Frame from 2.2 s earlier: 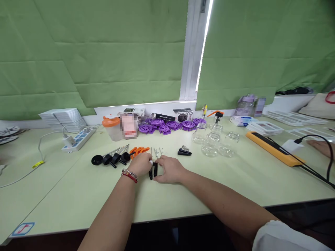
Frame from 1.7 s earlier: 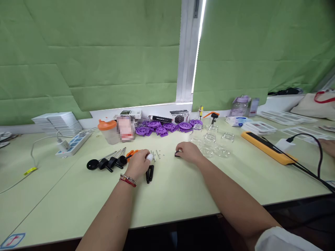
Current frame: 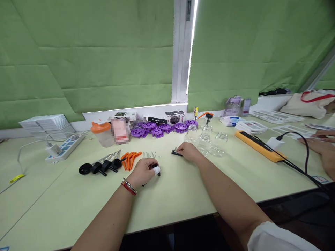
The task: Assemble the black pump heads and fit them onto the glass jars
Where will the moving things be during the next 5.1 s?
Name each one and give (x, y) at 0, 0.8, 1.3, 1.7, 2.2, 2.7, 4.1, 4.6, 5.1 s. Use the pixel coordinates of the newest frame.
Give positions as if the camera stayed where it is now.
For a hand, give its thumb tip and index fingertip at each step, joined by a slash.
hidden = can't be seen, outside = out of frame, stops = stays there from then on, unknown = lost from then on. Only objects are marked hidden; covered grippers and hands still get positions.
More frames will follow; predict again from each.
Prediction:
left hand: (160, 169)/(159, 171) (159, 169)/(159, 171) (159, 169)/(159, 171) (159, 171)/(159, 171) (159, 170)/(160, 171) (160, 170)/(160, 171) (160, 170)/(160, 171) (159, 168)/(162, 166) (152, 161)/(155, 160)
right hand: (178, 153)/(177, 154) (177, 152)/(175, 153) (177, 152)/(176, 154) (175, 149)/(173, 150) (159, 162)/(156, 165) (179, 147)/(175, 146) (161, 161)/(155, 158) (163, 174)/(155, 164) (155, 181)/(153, 165)

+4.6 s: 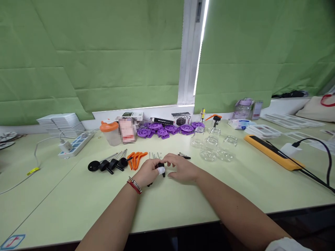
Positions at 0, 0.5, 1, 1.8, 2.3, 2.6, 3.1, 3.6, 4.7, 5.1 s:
black L-shaped plastic piece: (162, 169) (159, 171) (158, 174) (159, 177) (159, 177) (159, 177) hidden hidden hidden hidden
black L-shaped plastic piece: (186, 157) (186, 157) (186, 157) (181, 159) (173, 165) (169, 167) (168, 169) stops
left hand: (165, 169)/(167, 167) (158, 161)/(161, 160) (154, 165)/(157, 167) (159, 162)/(159, 165) (169, 166)/(170, 165) (166, 166)/(165, 167) (167, 171)/(165, 171) stops
right hand: (169, 175)/(161, 164) (160, 182)/(159, 165) (156, 189)/(157, 169) (185, 162)/(184, 160) (175, 161)/(173, 160) (181, 154)/(179, 153) (180, 158)/(177, 159) (167, 163)/(165, 165) (176, 156)/(172, 151) (168, 159)/(166, 154)

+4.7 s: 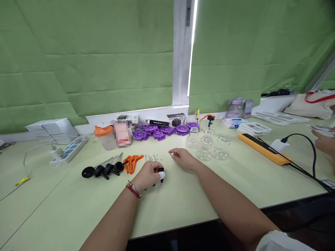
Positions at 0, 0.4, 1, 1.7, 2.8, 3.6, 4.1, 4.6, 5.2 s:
black L-shaped plastic piece: (145, 187) (145, 187) (145, 187) (145, 187) (157, 178) (161, 175) (169, 162) (174, 152) (173, 150)
black L-shaped plastic piece: hidden hidden hidden hidden (160, 177) (167, 172) hidden hidden hidden
black L-shaped plastic piece: hidden hidden hidden hidden (163, 176) (171, 170) hidden hidden hidden
black L-shaped plastic piece: (162, 174) (162, 172) (162, 173) (161, 172) (166, 174) (174, 169) hidden hidden hidden
left hand: (164, 175)/(164, 175) (165, 173)/(164, 174) (165, 173)/(164, 174) (163, 167)/(166, 165) (167, 190)/(167, 171) (156, 158)/(156, 153) (148, 155)/(149, 152) (145, 154)/(148, 153) (148, 155)/(150, 155)
right hand: (172, 157)/(168, 153) (163, 162)/(161, 156) (163, 166)/(161, 163) (165, 180)/(156, 164) (167, 186)/(165, 171) (167, 187)/(160, 162) (162, 179)/(157, 168) (173, 159)/(173, 150) (173, 155)/(173, 147)

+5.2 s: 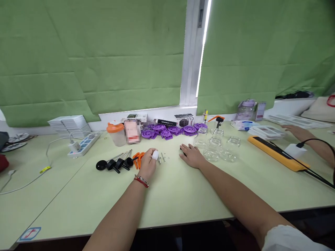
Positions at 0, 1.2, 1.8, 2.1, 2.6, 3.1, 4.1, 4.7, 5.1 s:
left hand: (158, 152)/(159, 152) (132, 154)/(133, 148) (129, 154)/(130, 150) (129, 153)/(131, 148) (141, 151)/(144, 147) (143, 153)/(145, 150) (148, 158)/(149, 151) stops
right hand: (181, 154)/(181, 146) (180, 157)/(179, 147) (180, 157)/(180, 146) (181, 155)/(182, 144) (177, 163)/(175, 150) (172, 179)/(166, 166) (180, 154)/(181, 146) stops

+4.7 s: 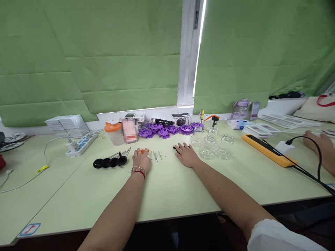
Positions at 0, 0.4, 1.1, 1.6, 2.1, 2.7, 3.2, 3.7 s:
left hand: (148, 156)/(146, 149) (147, 156)/(145, 148) (145, 154)/(142, 146) (166, 165)/(172, 151) (181, 211)/(186, 178) unknown
right hand: (176, 154)/(175, 146) (176, 153)/(176, 144) (173, 157)/(173, 145) (164, 188)/(162, 171) (165, 197)/(161, 174) (163, 194)/(161, 172) (165, 191)/(162, 172) (165, 191)/(162, 172)

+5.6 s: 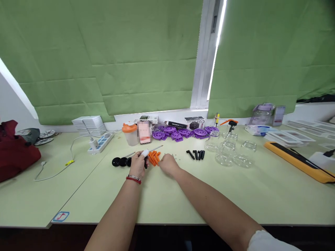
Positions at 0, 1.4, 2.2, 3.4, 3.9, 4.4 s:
black pump head with metal rod: (145, 162) (161, 161) (172, 163) (161, 156) stops
orange lever handle: (158, 156) (180, 156) (180, 162) (167, 152) stops
left hand: (148, 151)/(146, 153) (166, 156)/(164, 155) (173, 156)/(176, 157) (159, 151)/(162, 150) stops
right hand: (159, 164)/(161, 165) (186, 167)/(187, 166) (185, 169)/(187, 171) (176, 162)/(177, 162) (178, 163)/(177, 164) (184, 155)/(184, 155)

